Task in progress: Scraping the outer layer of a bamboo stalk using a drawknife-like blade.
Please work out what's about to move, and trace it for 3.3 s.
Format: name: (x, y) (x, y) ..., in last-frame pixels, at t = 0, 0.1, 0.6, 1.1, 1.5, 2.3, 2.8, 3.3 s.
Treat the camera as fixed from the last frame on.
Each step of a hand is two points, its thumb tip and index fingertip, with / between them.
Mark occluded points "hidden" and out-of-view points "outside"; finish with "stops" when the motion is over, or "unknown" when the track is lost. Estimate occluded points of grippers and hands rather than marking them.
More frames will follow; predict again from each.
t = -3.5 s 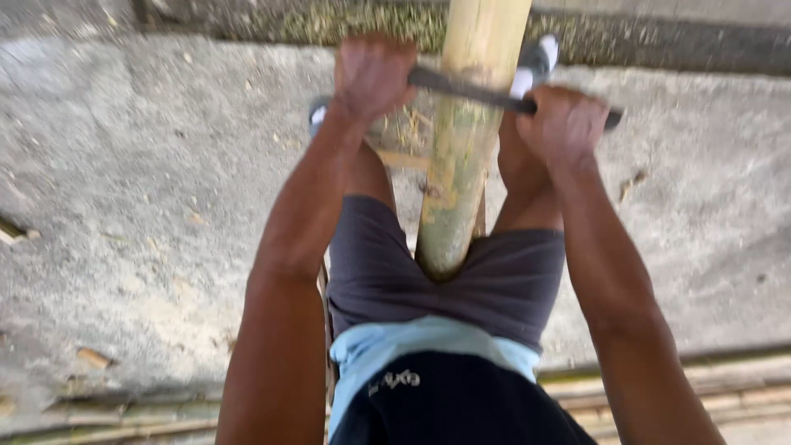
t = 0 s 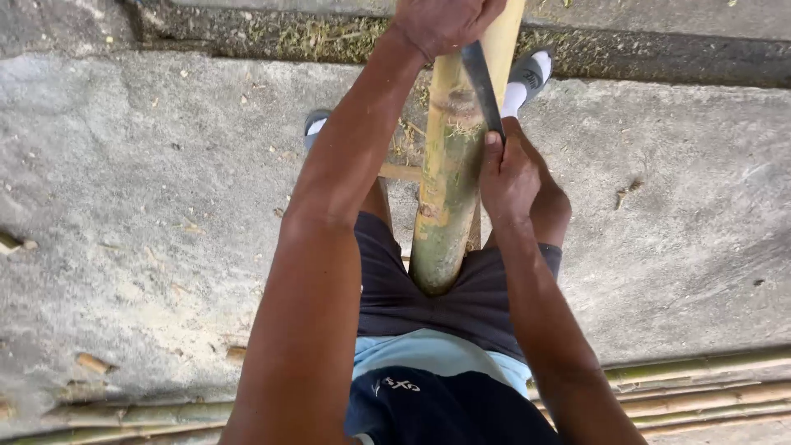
long dark metal scraping blade: (482, 89) (475, 105) (477, 101) (486, 131) (490, 118) (471, 137) (465, 137) (454, 148)
right hand: (490, 137)/(495, 142) (484, 146)/(492, 161) (492, 148)/(501, 166) (519, 131)/(542, 144) (530, 103)/(548, 118) (481, 160)/(522, 152) (475, 149)/(515, 146) (465, 163)/(503, 163)

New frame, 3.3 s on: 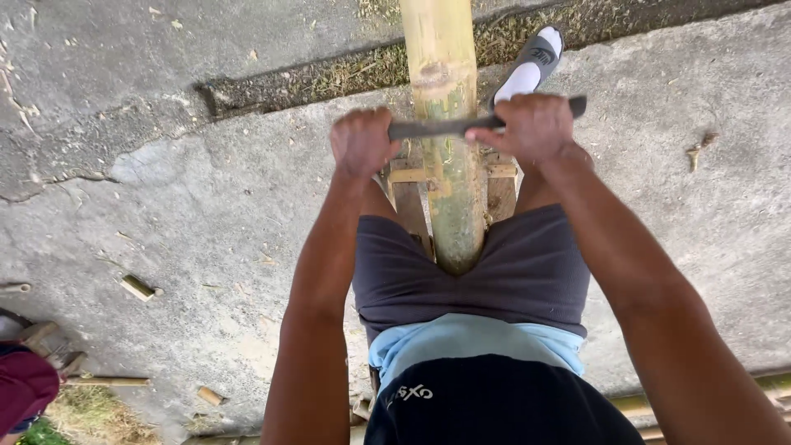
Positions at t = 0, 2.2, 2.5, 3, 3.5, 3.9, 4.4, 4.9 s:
long dark metal scraping blade: (460, 125) (433, 10) (462, 112) (444, 59) (444, 45) (441, 43) (444, 61) (448, 60)
left hand: (391, 120)/(384, 128) (399, 24)/(353, 19) (429, 115)/(388, 126) (415, 59)/(367, 67) (425, 50)/(379, 53) (421, 53)/(374, 55) (427, 66)/(381, 66) (437, 46)/(393, 43)

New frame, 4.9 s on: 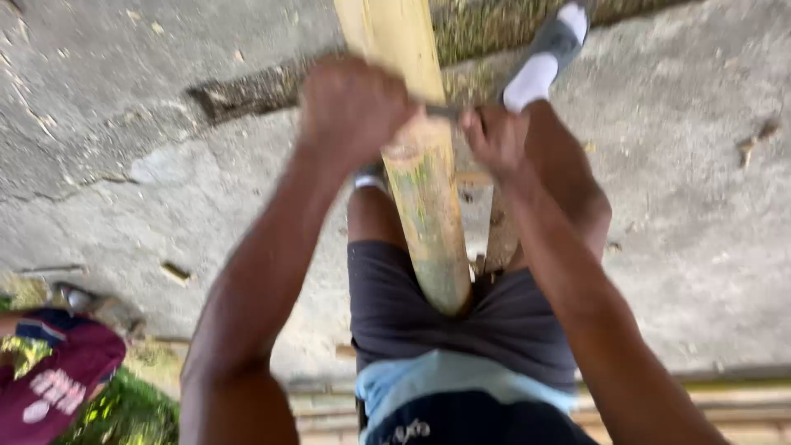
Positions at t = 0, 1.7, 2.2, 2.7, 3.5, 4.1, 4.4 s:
long dark metal scraping blade: (439, 111) (419, 112) (400, 84) (409, 84) (431, 85) (447, 139) (437, 83)
left hand: (419, 108)/(367, 111) (363, 132)/(336, 124) unknown
right hand: (462, 118)/(480, 134) (436, 113)/(495, 115) (415, 86)/(471, 56) (412, 94)/(456, 70) (450, 91)/(507, 73) (440, 146)/(508, 140) (437, 97)/(505, 85)

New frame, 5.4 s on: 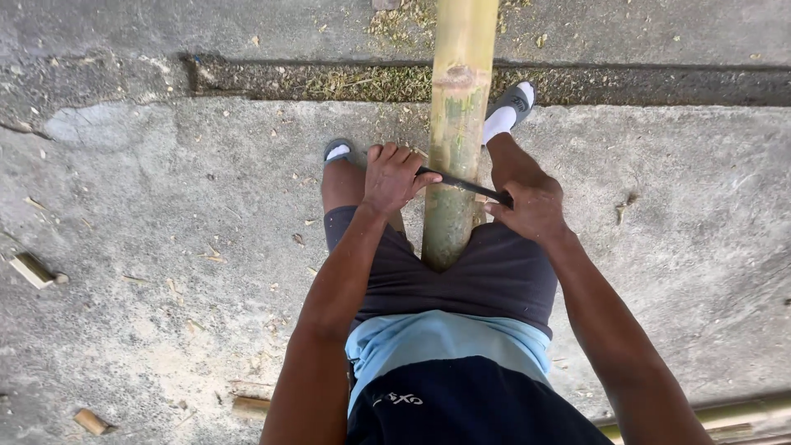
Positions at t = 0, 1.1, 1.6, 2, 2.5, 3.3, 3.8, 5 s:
long dark metal scraping blade: (467, 185) (449, 152) (458, 84) (453, 142) (451, 180) (457, 144) (458, 81) (454, 89)
left hand: (440, 180)/(415, 169) (404, 125)/(383, 147) (402, 64)/(380, 92) (400, 118)/(381, 142) (404, 160)/(388, 173) (407, 122)/(391, 143) (403, 51)/(383, 75) (403, 57)/(385, 80)
right hand: (486, 206)/(506, 197) (486, 148)/(504, 163) (496, 82)/(514, 99) (485, 136)/(501, 148) (486, 181)/(497, 178) (498, 143)/(510, 148) (493, 69)/(513, 92) (496, 91)/(508, 108)

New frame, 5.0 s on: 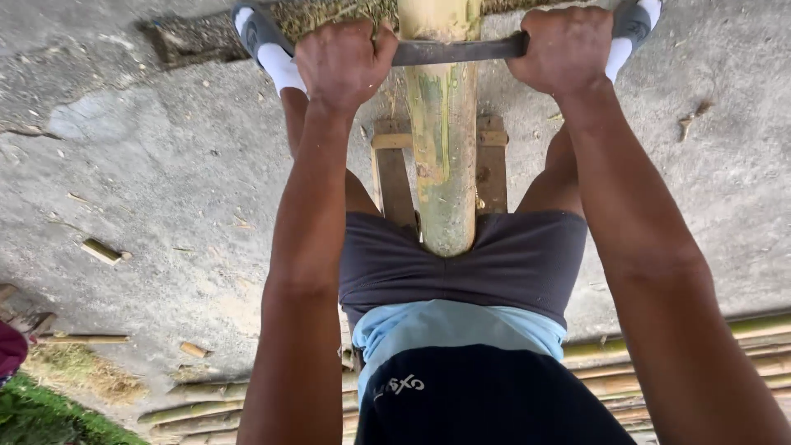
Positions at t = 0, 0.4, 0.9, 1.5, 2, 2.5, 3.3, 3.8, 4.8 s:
long dark metal scraping blade: (459, 52) (460, 201) (463, 63) (456, 168) (460, 87) (458, 196) (459, 180) (464, 69) (473, 71)
left hand: (381, 24)/(364, 58) (401, 172)/(386, 197) (387, 28)/(370, 63) (405, 143)/(389, 170) (393, 54)/(376, 86) (411, 170)/(393, 193) (400, 158)/(385, 184) (400, 36)/(379, 70) (397, 42)/(384, 71)
right hand: (518, 40)/(536, 61) (506, 177)/(532, 200) (533, 49)/(540, 54) (480, 177)/(522, 168) (492, 101)/(533, 95) (481, 206)/(523, 200) (480, 191)/(524, 182) (503, 93)/(537, 83) (500, 101)/(551, 90)

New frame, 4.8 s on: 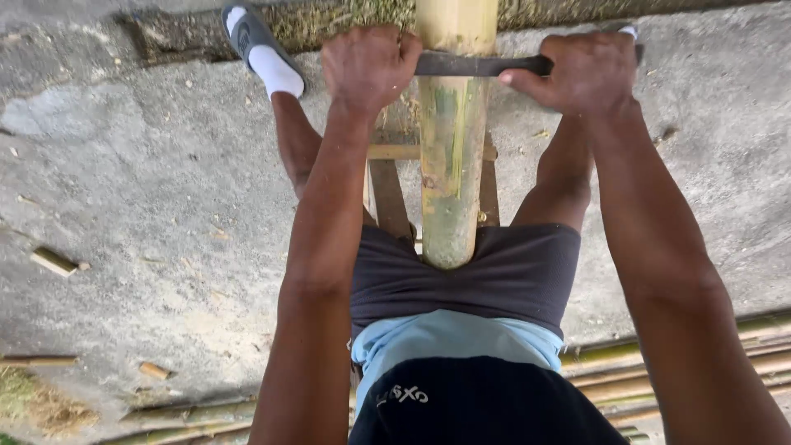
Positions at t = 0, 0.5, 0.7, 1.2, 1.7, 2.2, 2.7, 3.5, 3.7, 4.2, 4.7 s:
long dark metal scraping blade: (481, 67) (476, 179) (476, 177) (473, 64) (480, 166) (486, 157) (481, 59) (481, 153) (484, 65) (480, 56) (471, 73)
left hand: (404, 32)/(389, 62) (414, 150)/(402, 170) (414, 149)/(401, 170) (391, 26)/(381, 62) (413, 139)/(401, 161) (409, 128)/(400, 154) (393, 24)/(387, 54) (414, 120)/(404, 144) (401, 31)/(389, 63) (404, 39)/(379, 64) (432, 70)/(391, 57)
right hand: (506, 99)/(556, 90) (492, 193)/(537, 189) (494, 192)/(538, 188) (496, 86)/(548, 78) (493, 183)/(533, 167) (481, 168)/(526, 163) (479, 74)/(531, 72) (482, 162)/(524, 162) (486, 88)/(533, 88) (497, 56)/(522, 61) (478, 75)/(511, 85)

